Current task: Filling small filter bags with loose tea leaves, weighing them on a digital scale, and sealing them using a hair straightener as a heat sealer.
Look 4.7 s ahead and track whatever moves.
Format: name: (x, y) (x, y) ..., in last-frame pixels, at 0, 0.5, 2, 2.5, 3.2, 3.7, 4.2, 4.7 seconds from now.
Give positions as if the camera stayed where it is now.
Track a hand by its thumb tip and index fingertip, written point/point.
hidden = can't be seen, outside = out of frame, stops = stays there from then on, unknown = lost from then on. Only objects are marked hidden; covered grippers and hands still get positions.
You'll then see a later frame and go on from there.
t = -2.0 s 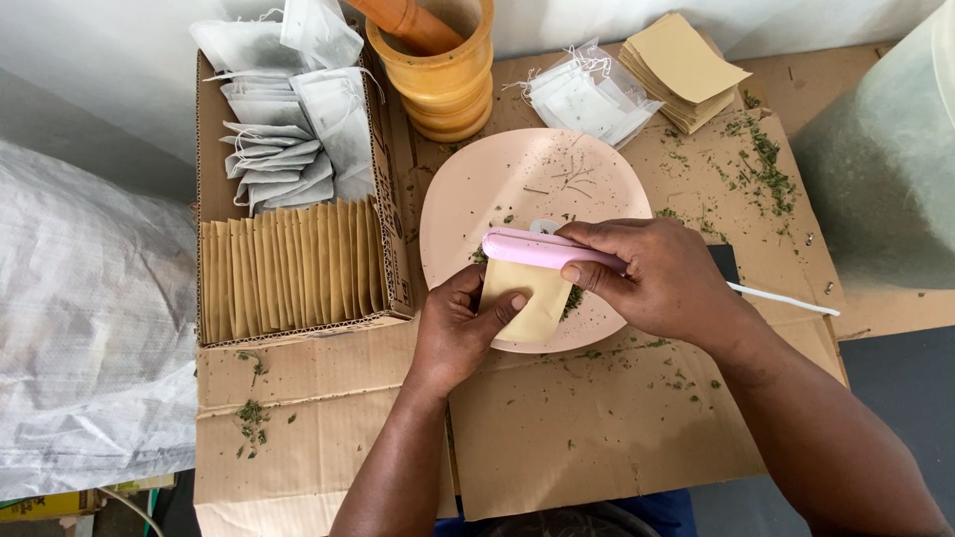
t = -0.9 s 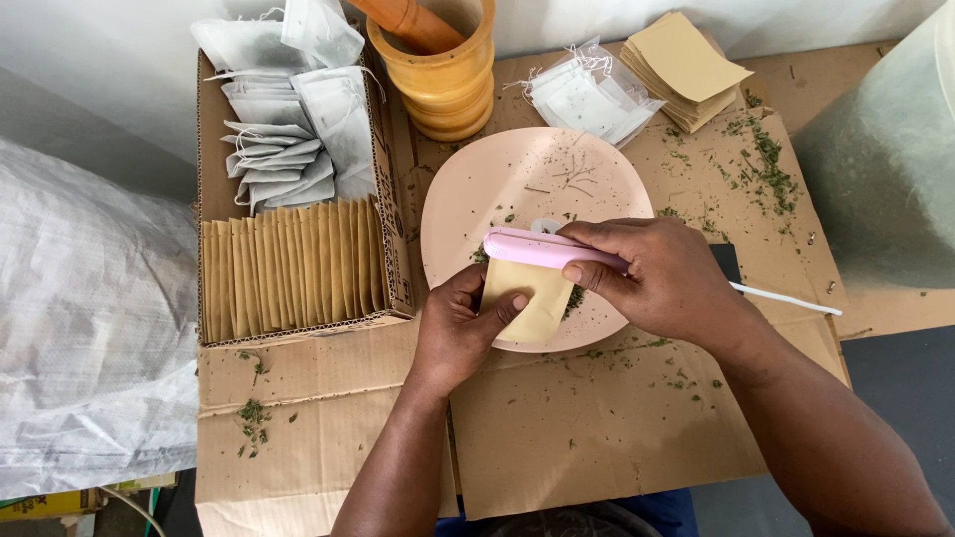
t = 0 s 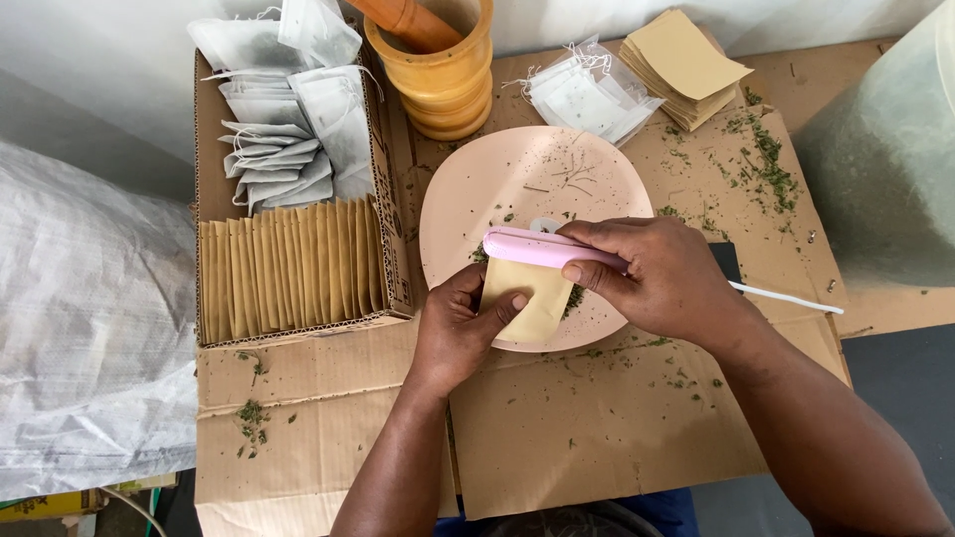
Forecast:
pink hair straightener: (555, 251) (610, 178) (751, 189) stops
brown paper pouch: (527, 298) (528, 285) (526, 294) (337, 213) (285, 235) (283, 233) (299, 234) (320, 247)
left hand: (530, 296)/(522, 288) (528, 297)/(519, 284) (497, 252)/(479, 216) (276, 227)/(263, 185) (268, 283)/(251, 269) (267, 280)/(250, 267) (290, 275)/(275, 265) (331, 290)/(313, 282)
right hand: (568, 262)/(558, 230) (626, 216)/(626, 175) (565, 296)/(553, 259) (561, 246)/(559, 209) (542, 263)/(537, 240) stops

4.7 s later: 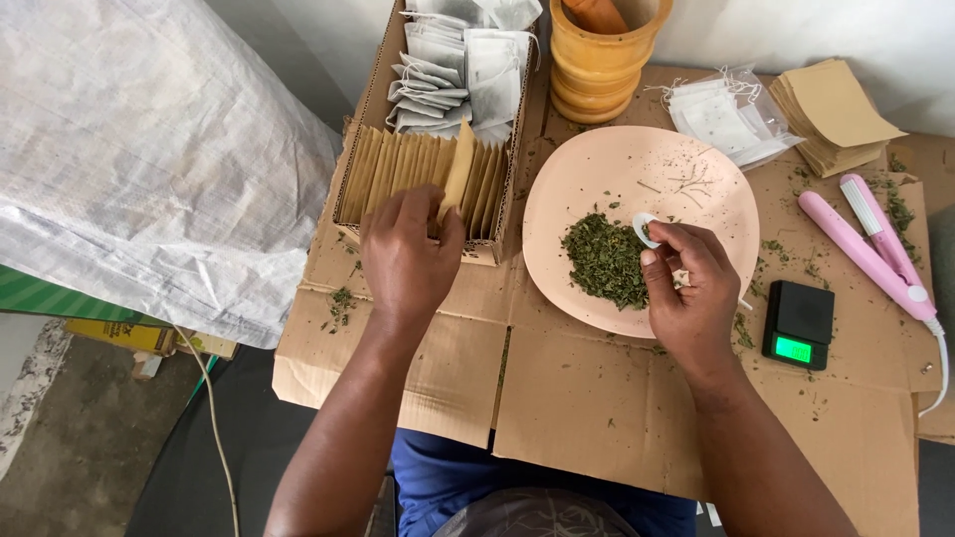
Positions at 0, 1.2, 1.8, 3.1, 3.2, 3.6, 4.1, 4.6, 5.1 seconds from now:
brown paper pouch: (457, 172) (470, 151) hidden hidden hidden hidden hidden hidden hidden
left hand: (450, 212)/(441, 199) (466, 164)/(465, 152) (466, 170)/(475, 165) (522, 155)/(506, 146) (522, 153)/(508, 142) (521, 162)/(492, 128) (469, 168)/(435, 124) (500, 178)/(467, 124) (461, 171)/(423, 128)

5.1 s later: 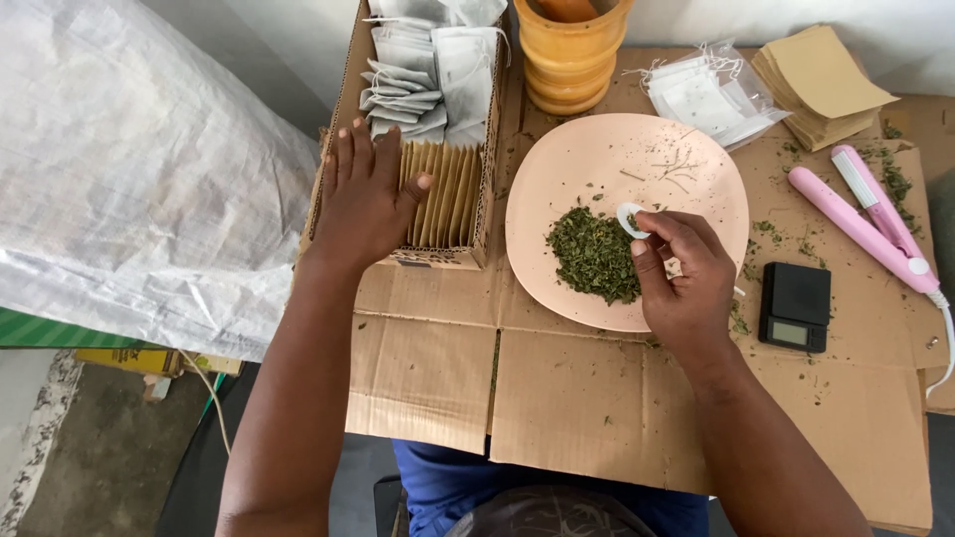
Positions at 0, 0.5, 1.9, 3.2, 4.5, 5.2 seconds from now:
left hand: (433, 175)/(394, 133) (463, 186)/(423, 132) (480, 204)/(462, 138) (451, 161)/(426, 113) (369, 17)/outside (400, 114)/(414, 93)
right hand: (639, 237)/(638, 214) (635, 238)/(636, 213) (637, 237)/(635, 216) (631, 243)/(624, 220) (610, 249)/(606, 231) (570, 243)/(568, 223)

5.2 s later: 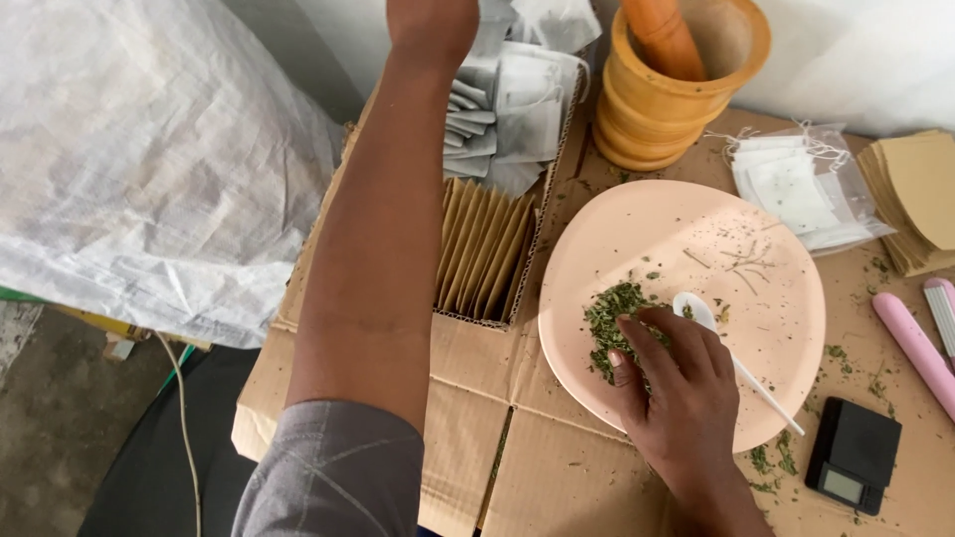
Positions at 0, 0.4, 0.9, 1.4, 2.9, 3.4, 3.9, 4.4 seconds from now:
white filter tea bag: hidden hidden hidden (659, 277) (670, 377) (675, 374) (669, 367) (667, 363)
left hand: (439, 128)/(460, 109) (433, 158)/(450, 141) (530, 124)/(564, 93) (693, 254)/(748, 230) (644, 375)/(647, 349) (667, 385)/(671, 346) (646, 366)/(642, 339) (643, 359)/(645, 341)
right hand: (619, 347)/(621, 323) (616, 342)/(620, 319) (627, 339)/(626, 318) (669, 345)/(706, 302) (698, 381)/(714, 361) (720, 380)/(736, 357) (727, 401)/(754, 375) (702, 391)/(729, 368)

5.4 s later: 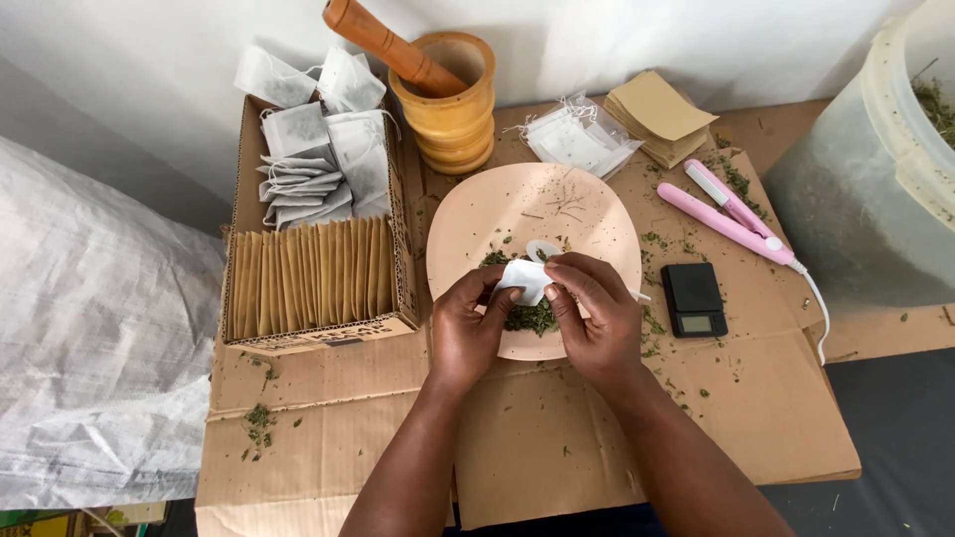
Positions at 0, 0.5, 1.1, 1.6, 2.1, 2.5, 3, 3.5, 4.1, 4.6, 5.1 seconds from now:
white filter tea bag: (524, 280) (507, 265) (501, 270) (500, 270) (501, 269) (500, 268) (502, 268) (501, 269) (500, 270) (526, 286) (605, 269)
left hand: (517, 289)/(511, 272) (502, 283)/(492, 262) (497, 286)/(490, 268) (497, 286)/(490, 268) (498, 286)/(491, 269) (497, 285)/(492, 268) (497, 284)/(492, 268) (496, 285)/(491, 269) (494, 288)/(491, 271) (527, 313)/(516, 285) (506, 295)/(493, 268)
right hand: (550, 284)/(546, 265) (686, 285)/(693, 264) (712, 340)/(720, 315) (732, 338)/(743, 312) (735, 335)/(744, 305) (736, 335)/(745, 306) (735, 334)/(745, 307) (735, 335)/(745, 306) (748, 331)/(758, 305) (554, 310)/(563, 273) (619, 297)/(631, 258)

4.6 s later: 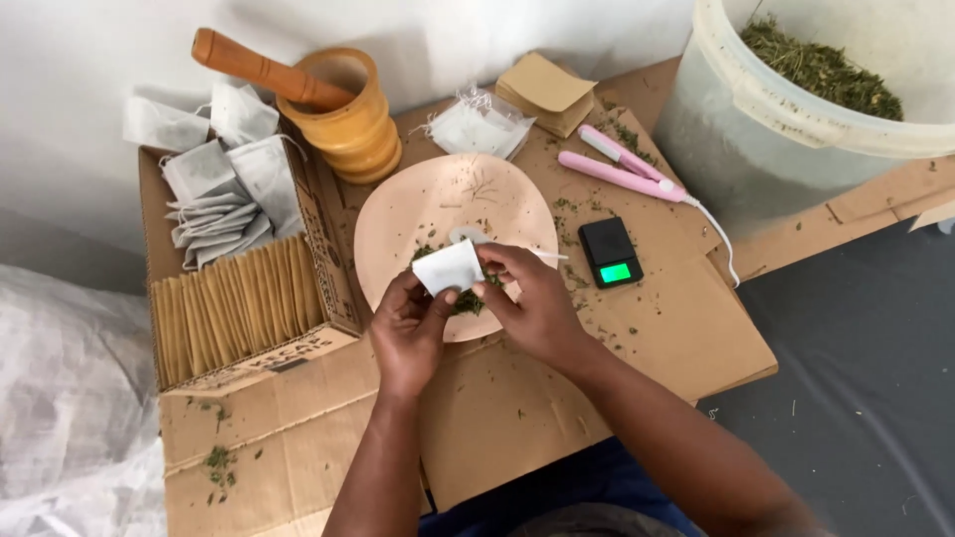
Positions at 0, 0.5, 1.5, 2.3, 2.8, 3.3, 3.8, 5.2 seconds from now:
white filter tea bag: (448, 268) (514, 236) (608, 228) (608, 234) (608, 234) (608, 234) (608, 234) (582, 193)
left hand: (453, 293)/(436, 269) (432, 282)/(413, 258) (418, 280)/(408, 261) stops
right hand: (479, 285)/(478, 249) (532, 258)/(534, 221) (632, 243)/(640, 209) (665, 229)/(664, 213) (666, 229)/(664, 214) (663, 230)/(662, 216) (664, 231)/(661, 216) (603, 178)/(592, 158)

